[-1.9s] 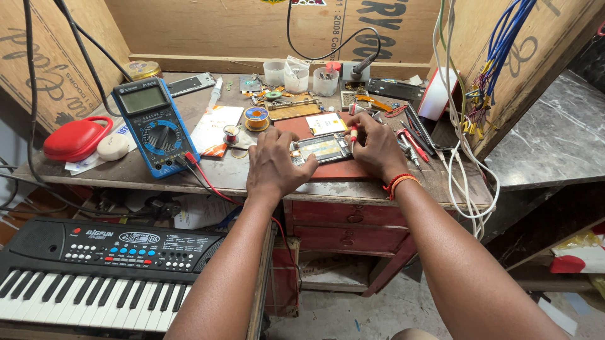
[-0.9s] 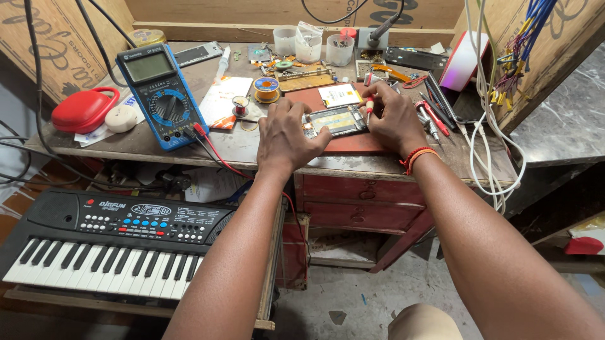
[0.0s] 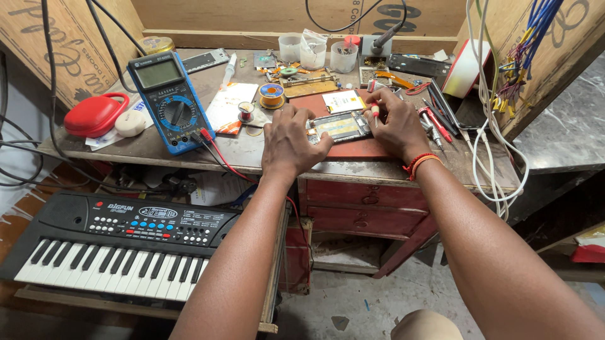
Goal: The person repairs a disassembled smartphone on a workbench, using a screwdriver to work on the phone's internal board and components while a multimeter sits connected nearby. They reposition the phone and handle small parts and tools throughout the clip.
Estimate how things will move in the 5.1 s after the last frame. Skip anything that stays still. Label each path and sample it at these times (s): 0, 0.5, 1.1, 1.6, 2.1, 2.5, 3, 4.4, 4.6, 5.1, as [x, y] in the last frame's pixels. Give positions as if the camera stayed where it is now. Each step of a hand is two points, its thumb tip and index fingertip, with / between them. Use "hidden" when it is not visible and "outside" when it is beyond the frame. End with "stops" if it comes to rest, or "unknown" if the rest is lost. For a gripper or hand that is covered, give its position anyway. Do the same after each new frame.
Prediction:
red and white precision screwdriver: [375, 110] [394, 108] [393, 109] [394, 112] [393, 119] [387, 122] [379, 126] [385, 124] [375, 116] [359, 106]
disassembled smartphone: [339, 127] [338, 128] [339, 129] [338, 131] [337, 136] [336, 137] [331, 141] [335, 140] stops
left hand: [324, 136]/[311, 121] [320, 138]/[308, 112] [330, 148]/[312, 120] [324, 147]/[312, 117] [324, 152]/[310, 122] [321, 148]/[309, 120] [313, 162]/[292, 126] [318, 159]/[300, 125] [317, 158]/[301, 128] [318, 160]/[301, 131]
right hand: [368, 112]/[371, 104] [378, 96]/[374, 98] [379, 113]/[380, 102] [379, 121]/[379, 106] [375, 127]/[379, 111] [375, 117]/[375, 114] [367, 122]/[371, 117] [372, 125]/[378, 117] [360, 123]/[367, 114] [359, 122]/[356, 106]

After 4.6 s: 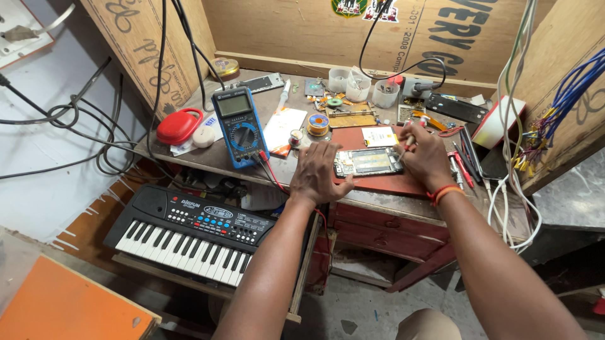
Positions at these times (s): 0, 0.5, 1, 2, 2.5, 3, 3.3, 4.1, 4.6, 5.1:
red and white precision screwdriver: [408, 143] [394, 130] [393, 124] [397, 136] [393, 135] [389, 136] [413, 131] [407, 157] stops
white and yellow phone battery: [380, 137] [377, 138] [379, 134] [378, 159] stops
left hand: [349, 176]/[337, 147] [349, 178]/[338, 150] [348, 177]/[338, 150] [350, 181]/[338, 148] [350, 180]/[337, 148] [351, 180]/[338, 149] [351, 180]/[338, 148] [354, 188]/[349, 159] stops
right hand: [393, 147]/[400, 139] [392, 145]/[391, 129] [391, 147]/[387, 119] [386, 145]/[389, 139] [385, 145]/[389, 137] [382, 145]/[384, 139] [397, 126]/[408, 130] [398, 149]/[394, 145] [395, 150]/[393, 147] [389, 154]/[394, 151]

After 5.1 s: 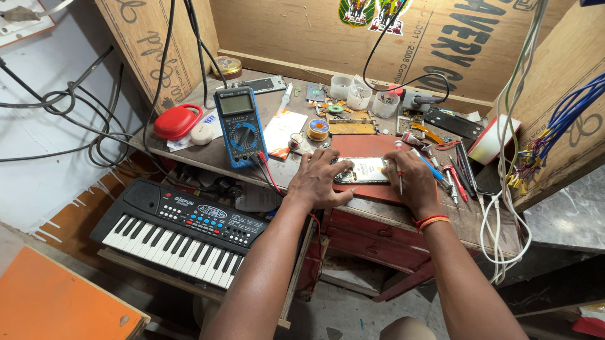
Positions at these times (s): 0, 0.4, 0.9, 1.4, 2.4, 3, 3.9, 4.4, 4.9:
red and white precision screwdriver: [399, 168] [421, 161] [399, 165] [414, 165] [387, 176] [384, 166] [377, 168] [380, 167] [376, 172]
left hand: [349, 196]/[348, 166] [352, 198]/[359, 161] [353, 199]/[359, 170] [351, 201]/[350, 162] [351, 198]/[351, 161] [351, 198]/[351, 161] stops
right hand: [385, 164]/[390, 160] [411, 150]/[410, 148] [391, 158]/[390, 159] [401, 156]/[396, 155] [379, 184]/[376, 176] [373, 176]/[371, 169] [366, 187]/[361, 163] [365, 185]/[365, 166] [365, 189]/[364, 171]

